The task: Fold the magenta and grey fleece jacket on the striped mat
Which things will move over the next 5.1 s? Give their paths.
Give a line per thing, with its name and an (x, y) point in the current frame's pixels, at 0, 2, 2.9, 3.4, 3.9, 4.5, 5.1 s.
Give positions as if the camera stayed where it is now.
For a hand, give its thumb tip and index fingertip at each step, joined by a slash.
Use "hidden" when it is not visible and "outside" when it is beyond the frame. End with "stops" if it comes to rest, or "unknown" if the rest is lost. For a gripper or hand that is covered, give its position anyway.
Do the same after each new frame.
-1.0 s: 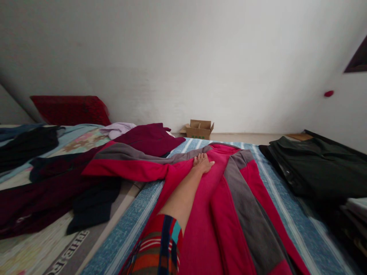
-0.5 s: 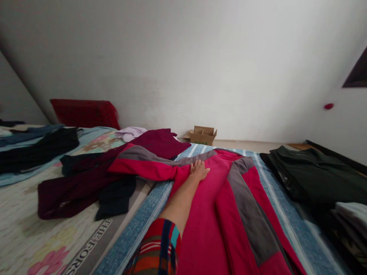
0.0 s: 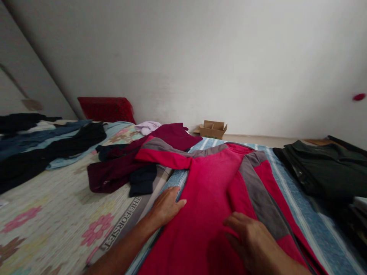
magenta and grey fleece jacket: (218, 200) (249, 224) (255, 218) (257, 223) (261, 226) (260, 231) (261, 229)
left hand: (184, 200)/(182, 192) outside/(231, 256) outside outside outside (231, 247)/(227, 219) (230, 262)/(229, 222)

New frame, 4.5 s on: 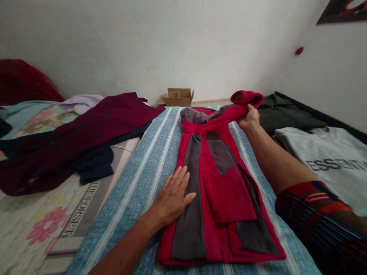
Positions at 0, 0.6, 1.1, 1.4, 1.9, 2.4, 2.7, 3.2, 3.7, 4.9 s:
left hand: (193, 192)/(190, 175) (194, 201)/(192, 177) (192, 203)/(197, 180) (193, 201)/(196, 179) (186, 199)/(194, 180) (197, 219)/(196, 193) (196, 236)/(202, 208) (193, 233)/(203, 207) (196, 241)/(203, 210) (176, 228)/(191, 214)
right hand: (248, 105)/(245, 101) (246, 109)/(241, 108) unknown

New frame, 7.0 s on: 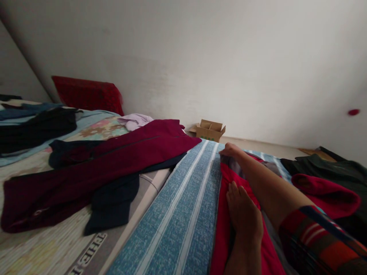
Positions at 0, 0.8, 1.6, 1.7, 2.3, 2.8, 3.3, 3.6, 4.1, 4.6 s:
magenta and grey fleece jacket: (261, 225) (257, 225) (242, 218) (242, 218) (245, 216) (243, 214) (248, 215) (250, 216) stops
left hand: (240, 201)/(240, 186) (241, 197)/(232, 184) (238, 193)/(230, 182) (235, 190)/(231, 181) (229, 176)/(226, 166) (224, 170)/(222, 165) (225, 165)/(227, 157) (226, 166)/(227, 158) (229, 161)/(232, 156) (230, 160)/(232, 156)
right hand: (219, 149)/(222, 149) (227, 151)/(227, 152) (226, 149)/(225, 149) (226, 149)/(225, 150) (230, 161)/(231, 159) (238, 159)/(235, 153) (237, 159)/(239, 155) (237, 159)/(240, 158) (240, 161)/(243, 159) (253, 159)/(256, 160)

